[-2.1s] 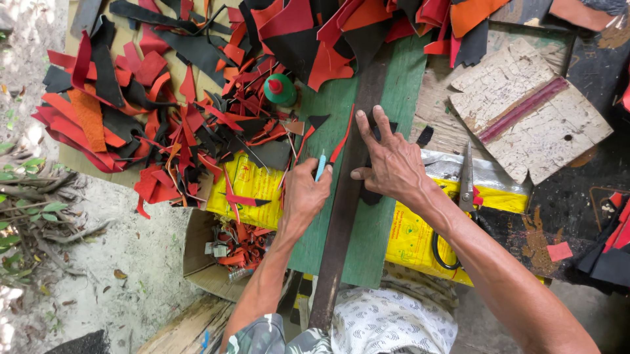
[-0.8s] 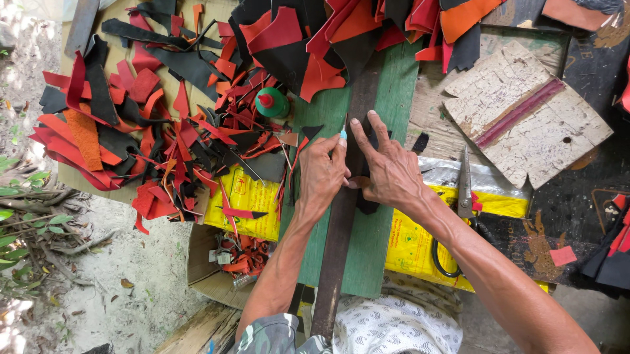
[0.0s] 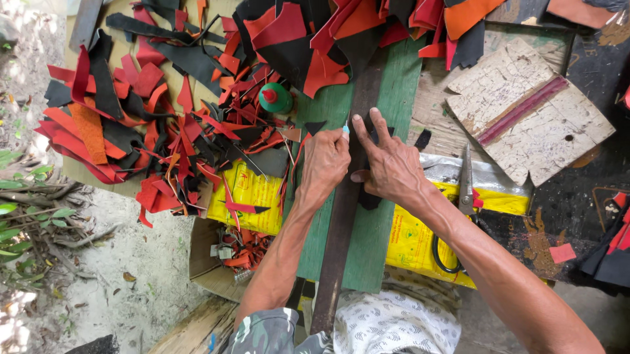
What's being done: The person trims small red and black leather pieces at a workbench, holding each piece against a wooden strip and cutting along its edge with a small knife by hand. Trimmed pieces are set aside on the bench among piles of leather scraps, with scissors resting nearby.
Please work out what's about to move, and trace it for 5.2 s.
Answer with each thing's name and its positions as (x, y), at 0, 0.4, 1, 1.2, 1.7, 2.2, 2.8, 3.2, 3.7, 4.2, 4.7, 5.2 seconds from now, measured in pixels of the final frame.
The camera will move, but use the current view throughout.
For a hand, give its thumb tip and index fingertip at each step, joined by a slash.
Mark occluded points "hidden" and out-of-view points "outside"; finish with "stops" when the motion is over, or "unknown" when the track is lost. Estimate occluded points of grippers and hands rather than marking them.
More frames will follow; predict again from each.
small knife with light blue handle: (345, 130) (345, 134) (327, 164) (302, 156) (333, 138) (346, 130) (346, 128) (347, 127) (344, 138) (324, 123) (342, 132) (344, 130)
left hand: (346, 130)/(342, 144) (345, 137)/(341, 148) (335, 164)/(324, 165) (311, 156)/(302, 164) (335, 148)/(339, 140) (346, 136)/(345, 128) (346, 132)/(343, 141) (346, 133)/(344, 136) (347, 143)/(340, 154) (330, 126)/(322, 128) (343, 138)/(346, 133) (344, 135)/(350, 141)

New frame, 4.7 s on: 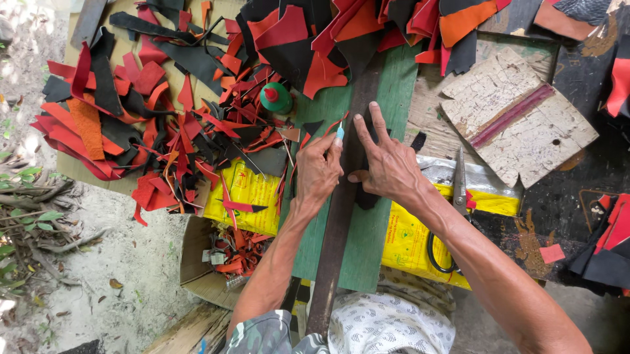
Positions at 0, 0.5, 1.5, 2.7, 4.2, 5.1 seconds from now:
small knife with light blue handle: (340, 133) (342, 131) (322, 121) (267, 267) (283, 219) (284, 224)
long dark straightedge strip: (343, 201) (344, 201) (344, 200) (317, 196) (316, 173) (317, 175)
black leather piece with red corner: (367, 177) (368, 177) (368, 176) (366, 151) (433, 140) (475, 91)
thin red leather sliver: (335, 124) (335, 124) (328, 108) (320, 127) stops
left hand: (341, 139)/(344, 135) (342, 136)/(347, 142) (325, 133)/(320, 118) (287, 275)/(279, 274) (303, 221)/(295, 225) (304, 226)/(296, 231)
right hand: (354, 184)/(360, 116) (354, 184)/(360, 115) (355, 181)/(361, 113) (379, 141)/(395, 129) (454, 151)/(449, 152) (492, 101)/(491, 104)

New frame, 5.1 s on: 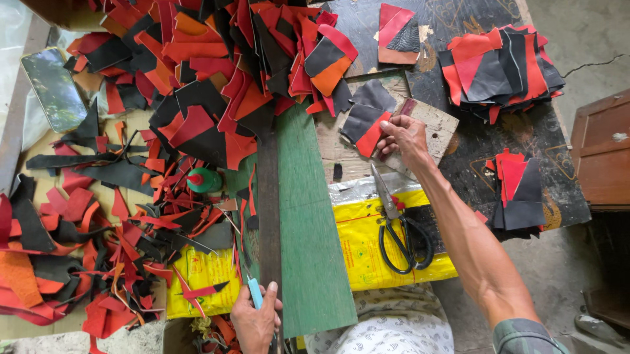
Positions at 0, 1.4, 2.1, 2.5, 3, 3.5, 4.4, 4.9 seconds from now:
small knife with light blue handle: (254, 290) (251, 294) (250, 295) (248, 295) (250, 296) (251, 296) (248, 300) (239, 310)
long dark straightedge strip: (270, 231) (265, 233) (263, 233) (261, 233) (264, 236) (266, 234) (263, 239) (255, 245)
right hand: (383, 121)/(384, 124) (374, 127)/(377, 133) (374, 126)/(378, 135) (373, 126)/(376, 134) (370, 126)/(370, 127) (358, 147)/(365, 133) (371, 146)/(376, 121) (374, 147)/(381, 127)

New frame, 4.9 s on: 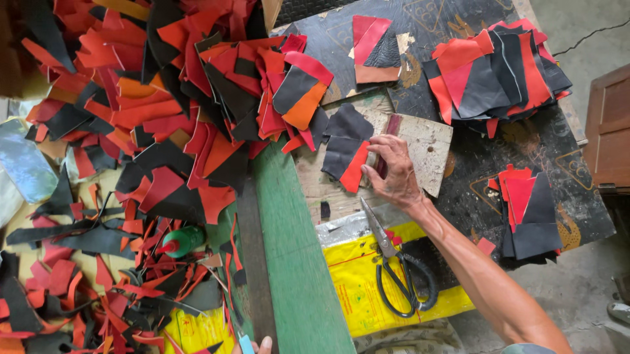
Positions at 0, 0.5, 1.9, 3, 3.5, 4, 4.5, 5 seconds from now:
small knife with light blue handle: (248, 348) (243, 353) outside (249, 334) (232, 329) (236, 330) (240, 331) (261, 321)
long dark straightedge strip: (257, 277) (253, 279) (261, 278) (260, 262) (242, 247) (246, 252) (251, 257) (271, 262)
black leather piece with red corner: (346, 147) (346, 148) (345, 144) (346, 144) (496, 163) (520, 202) (524, 211) (522, 215)
right hand: (365, 169)/(370, 148) (364, 172)/(361, 151) (339, 165)/(361, 152) (353, 154)/(370, 120) (514, 164)/(524, 134) (548, 202)/(547, 184) (551, 210)/(557, 191) (340, 152)/(334, 143)

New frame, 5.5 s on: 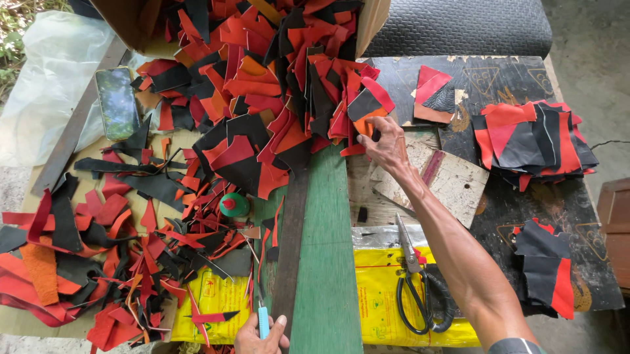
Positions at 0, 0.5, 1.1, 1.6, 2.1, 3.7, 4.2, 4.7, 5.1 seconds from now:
small knife with light blue handle: (263, 320) (261, 323) (258, 325) (255, 327) (255, 330) hidden hidden (243, 342) (248, 341)
long dark straightedge strip: (288, 261) (286, 264) (284, 264) (281, 268) (281, 268) hidden hidden (270, 272) (276, 271)
red, black and orange leather piece: (369, 105) (371, 193) (369, 191) (414, 179) (397, 175) (389, 182) (392, 176) stops
left hand: (282, 320)/(275, 325) (281, 321)/(274, 330) (279, 321)/(271, 329) (277, 326)/(268, 334) (276, 330)/(268, 336) unknown
right hand: (361, 137)/(368, 120) (414, 219)/(410, 202) (379, 196)/(387, 182) (428, 183)/(435, 171) (411, 176)/(422, 166) (401, 189)/(406, 178) (405, 184)/(410, 171) (404, 186)/(410, 174) (384, 201)/(391, 180)

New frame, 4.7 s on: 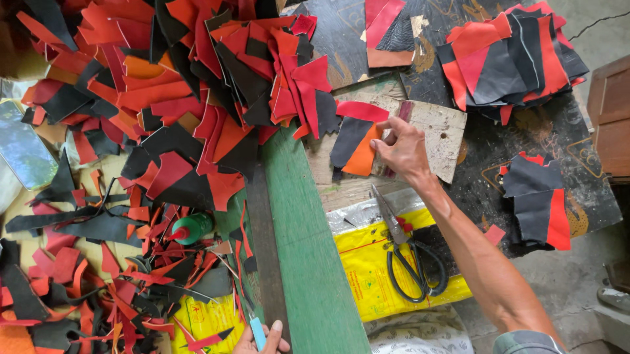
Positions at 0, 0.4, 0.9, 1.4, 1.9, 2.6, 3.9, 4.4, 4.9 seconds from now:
right hand: (374, 142)/(378, 127) (357, 164)/(359, 140) (368, 149)/(362, 144) (363, 178)/(360, 148) (379, 156)/(362, 142) (375, 169)/(362, 152) (370, 172)/(367, 134) (367, 151)/(372, 108) (369, 128)/(378, 102)

